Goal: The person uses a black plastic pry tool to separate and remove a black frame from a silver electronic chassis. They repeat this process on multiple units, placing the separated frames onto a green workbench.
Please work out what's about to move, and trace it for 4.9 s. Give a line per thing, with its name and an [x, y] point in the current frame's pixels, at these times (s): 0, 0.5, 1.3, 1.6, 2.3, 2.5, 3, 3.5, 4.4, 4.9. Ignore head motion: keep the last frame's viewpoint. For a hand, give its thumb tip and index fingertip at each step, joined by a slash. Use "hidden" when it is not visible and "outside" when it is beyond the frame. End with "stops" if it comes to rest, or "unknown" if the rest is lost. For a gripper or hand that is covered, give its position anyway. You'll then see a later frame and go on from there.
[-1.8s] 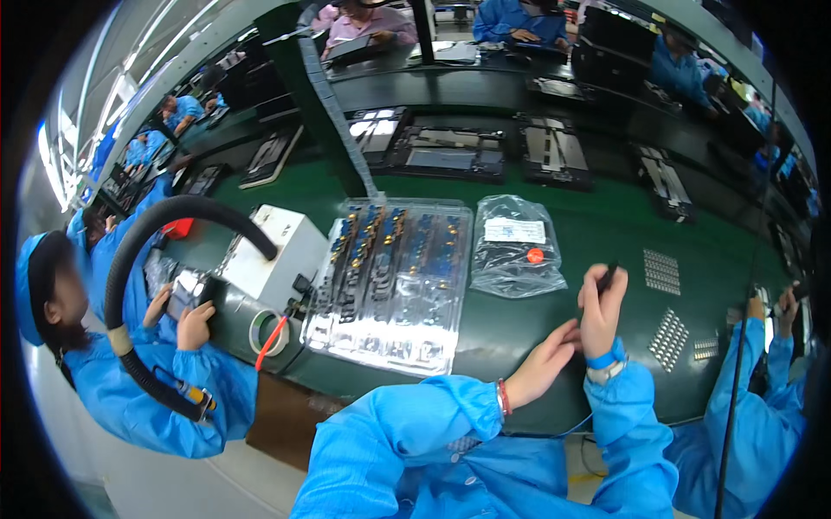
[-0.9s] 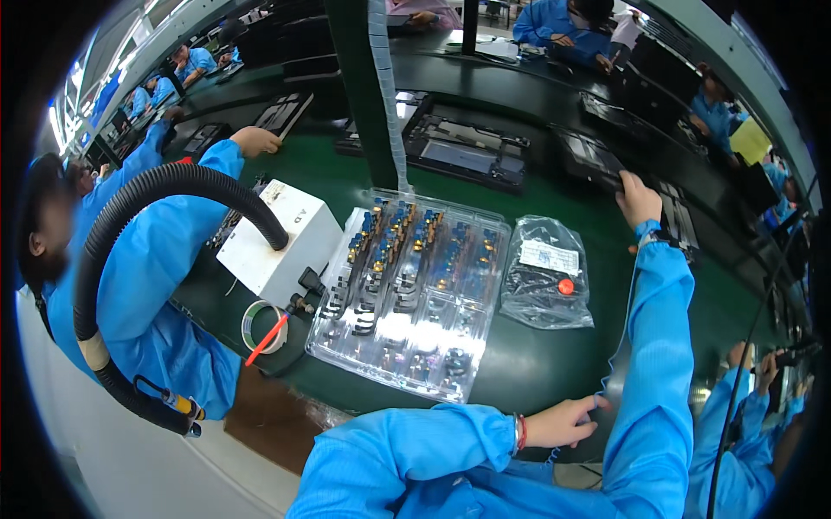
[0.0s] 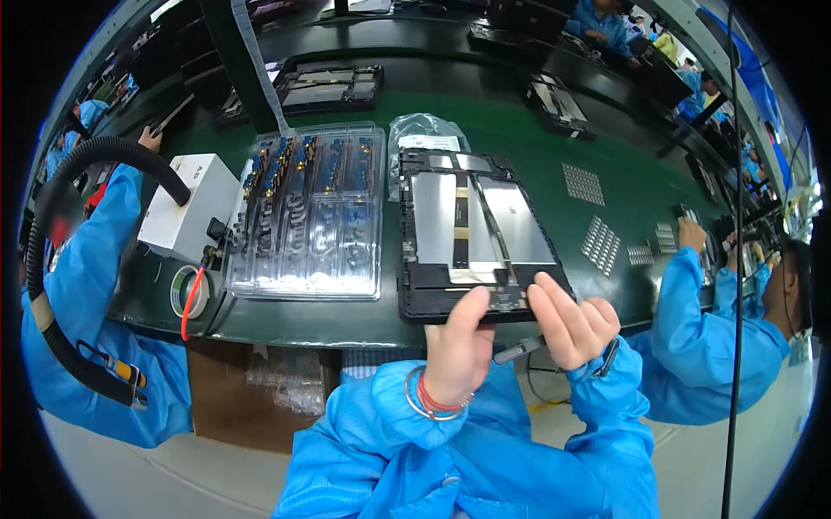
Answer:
black and silver tablet chassis: [475, 234] [503, 296] [464, 270] stops
black tweezers-like pry tool: hidden hidden hidden [497, 183] [484, 189] [483, 189] [590, 231] [277, 357] [367, 384] [511, 191]
left hand: [471, 291]/[484, 266] [407, 320]/[385, 276] [424, 335]/[430, 312] [471, 235]/[445, 202] [472, 240]/[448, 206] [473, 240]/[451, 206] [475, 233]/[470, 202] [248, 363]/[237, 337] [252, 390]/[246, 362] [456, 235]/[451, 211]
right hand: [551, 311]/[534, 293] [572, 300]/[568, 289] [533, 321]/[527, 295] [467, 180]/[467, 192] [464, 195]/[461, 184] [464, 196]/[462, 186] [569, 230]/[566, 216] [262, 369]/[247, 362] [343, 414]/[328, 397] [487, 198]/[484, 190]

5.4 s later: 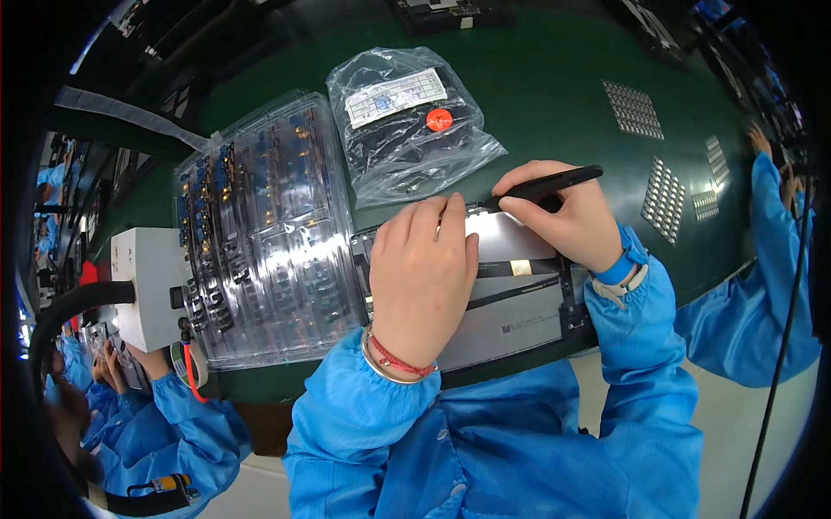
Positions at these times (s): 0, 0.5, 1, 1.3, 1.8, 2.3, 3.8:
black tweezers-like pry tool: [543, 186] [544, 192] [557, 178] [640, 225] [601, 418] [570, 428] [494, 437]
small black flex cable: hidden hidden hidden hidden hidden [210, 227] [468, 367]
left hand: [467, 239]/[459, 196] [477, 245]/[450, 183] [479, 248]/[448, 180] [468, 321]/[458, 252] [225, 178]/[226, 172] [188, 213]/[183, 200] [438, 399]/[449, 403]
right hand: [509, 206]/[501, 191] [512, 210]/[504, 190] [517, 196]/[512, 184] [596, 225]/[579, 223] [561, 400]/[558, 396] [531, 420]/[516, 420] [462, 415]/[459, 398]

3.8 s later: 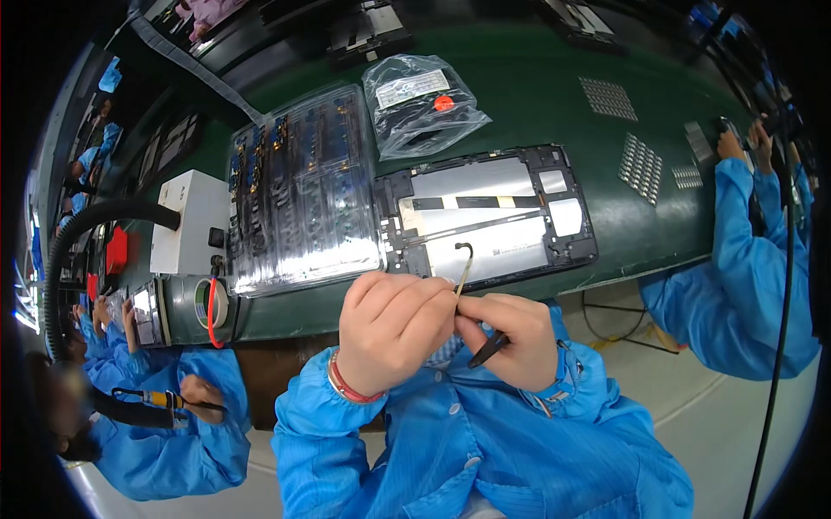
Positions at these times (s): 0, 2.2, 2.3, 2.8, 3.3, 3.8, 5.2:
black tweezers-like pry tool: [490, 349] [456, 397] [457, 398] [524, 385] [559, 358] [567, 173] [504, 202]
small black flex cable: [464, 269] [400, 353] [400, 353] [458, 352] [492, 319] [521, 150] [498, 158]
left hand: [437, 303]/[446, 293] [384, 353]/[383, 345] [385, 352]/[385, 344] [283, 158]/[280, 156] [282, 165]/[285, 153] [469, 179]/[471, 142] [470, 179]/[470, 124]
right hand: [460, 325]/[456, 303] [412, 365]/[409, 351] [413, 366]/[410, 352] [464, 360]/[462, 347] [504, 336]/[505, 322] [545, 167]/[537, 154] [500, 189]/[489, 167]

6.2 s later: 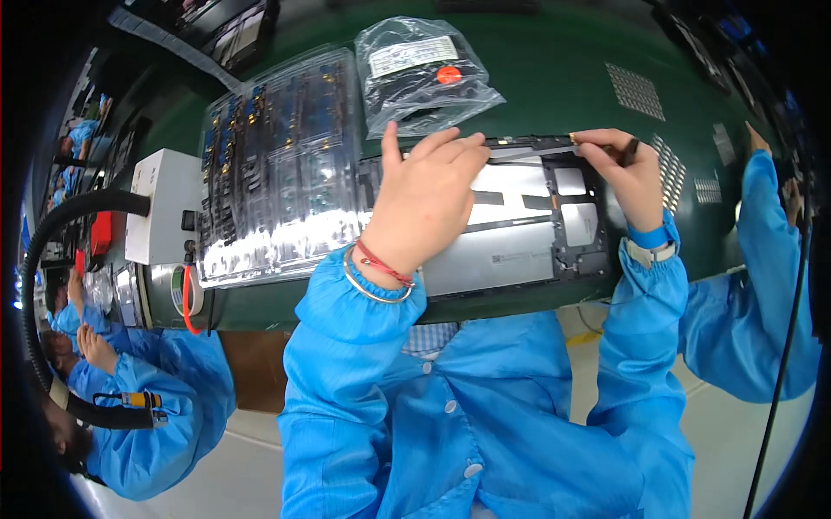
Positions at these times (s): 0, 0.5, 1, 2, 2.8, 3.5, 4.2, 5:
black tweezers-like pry tool: [630, 152] [611, 147] [603, 143] [511, 187] [519, 164] [530, 118] [541, 157] [551, 149]
small black flex cable: [571, 140] [569, 146] [560, 143] [518, 154] [514, 146] [518, 157] [521, 169] [533, 164]
left hand: [459, 183]/[482, 154] [459, 177]/[476, 159] [476, 189]/[490, 177] [485, 392]/[511, 378] [447, 323]/[483, 291] [459, 172]/[471, 159] [472, 194]/[483, 161] [478, 195]/[482, 165]
right hand: [585, 148]/[577, 133] [577, 155]/[578, 140] [573, 154]/[574, 138] [529, 170]/[495, 145] [525, 161]/[488, 134] [504, 126]/[495, 111] [505, 151]/[496, 139] [511, 149]/[503, 139]

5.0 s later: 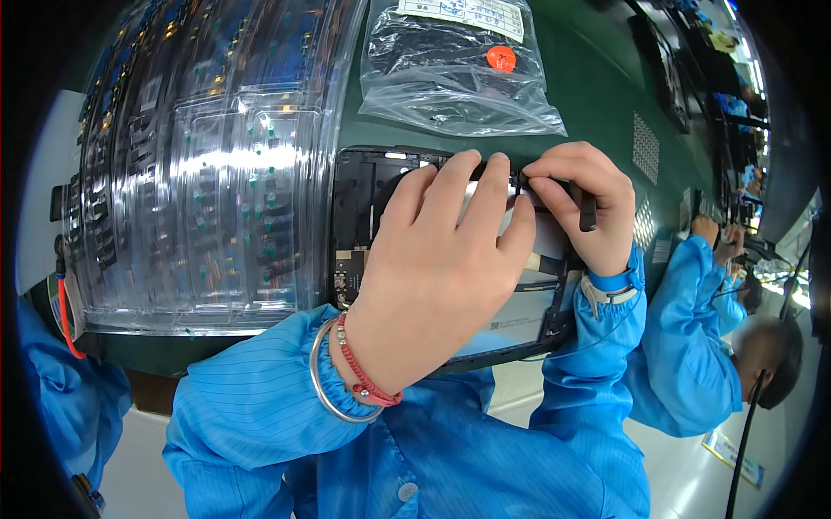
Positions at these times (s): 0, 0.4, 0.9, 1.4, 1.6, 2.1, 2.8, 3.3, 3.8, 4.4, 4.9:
black and silver tablet chassis: [461, 259] [461, 259] [461, 259] [461, 259] [461, 259] [475, 285] [622, 366] [609, 374] [496, 269] [472, 258] [537, 267]
black tweezers-like pry tool: [587, 210] [550, 251] [549, 253] [543, 228] [544, 215] [528, 239] hidden hidden [568, 214] [564, 240] hidden
small black flex cable: [519, 182] [517, 182] [516, 190] [517, 191] [518, 203] [518, 203] [518, 203] [518, 203] [518, 203] [518, 203] hidden
left hand: [488, 237]/[507, 201] [492, 235]/[502, 199] [462, 239]/[504, 200] [475, 435]/[505, 405] [453, 397]/[474, 357] [474, 397]/[484, 363] [534, 436]/[618, 446] [531, 439]/[607, 449] [533, 360]/[533, 322] [359, 394]/[336, 353] [377, 424]/[363, 398]
right hand: [535, 183]/[533, 169] [533, 214]/[531, 178] [541, 224]/[530, 185] [537, 199]/[528, 154] [541, 199]/[530, 151] [546, 240]/[523, 203] [621, 367]/[715, 351] [618, 359]/[707, 340] [586, 223]/[561, 172] [573, 243]/[581, 185] [627, 323]/[622, 279]

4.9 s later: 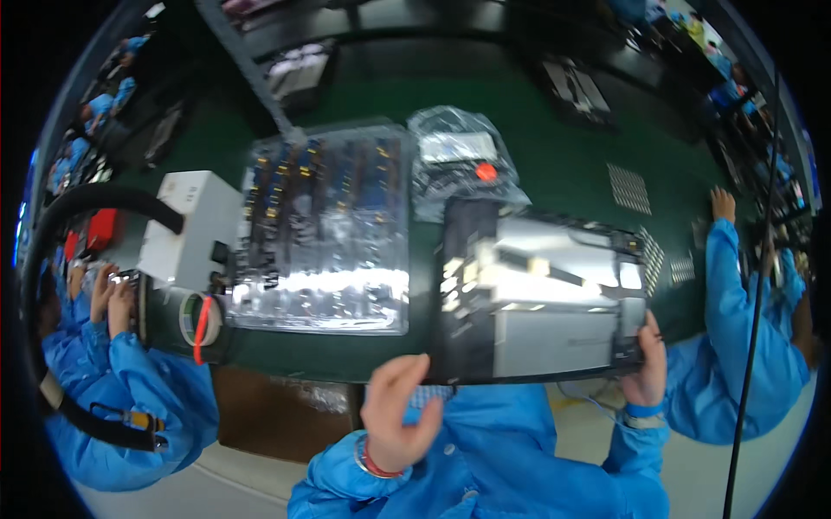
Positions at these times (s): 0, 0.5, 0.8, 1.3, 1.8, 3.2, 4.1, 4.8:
black and silver tablet chassis: [543, 296] [434, 52] [406, 60] [351, 66] stops
black and silver tablet chassis: [575, 88] [575, 88] [575, 88] [575, 88] [536, 71] [533, 272] [513, 297] [499, 312]
left hand: [434, 400]/[422, 362] [538, 431]/[540, 423] [538, 417]/[537, 422] [537, 424]/[536, 423] [545, 425]/[548, 427] [490, 335]/[481, 279] [473, 375]/[480, 358] [495, 260]/[460, 234]
right hand: [639, 325]/[629, 295] [521, 63]/[525, 71] [485, 70]/[488, 81] [506, 72]/[515, 71] [564, 91]/[564, 99] [656, 350]/[610, 308] [545, 350]/[536, 346] [470, 205]/[467, 196]

